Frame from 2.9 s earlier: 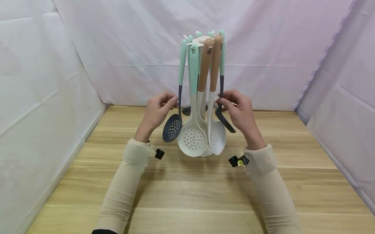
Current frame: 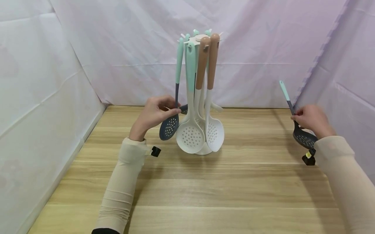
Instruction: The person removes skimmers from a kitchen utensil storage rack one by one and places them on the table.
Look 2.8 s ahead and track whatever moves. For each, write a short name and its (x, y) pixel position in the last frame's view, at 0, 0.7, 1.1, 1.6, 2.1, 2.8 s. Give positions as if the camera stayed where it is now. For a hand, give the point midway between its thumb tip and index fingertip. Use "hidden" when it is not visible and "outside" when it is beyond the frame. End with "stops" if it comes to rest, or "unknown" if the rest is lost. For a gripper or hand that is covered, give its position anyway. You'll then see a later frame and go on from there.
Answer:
dark gray skimmer with mint handle: (292, 110) (292, 129) (290, 131) (290, 131) (293, 130) (294, 132)
right hand: (294, 118) (296, 138) (294, 140) (294, 139) (298, 137) unknown

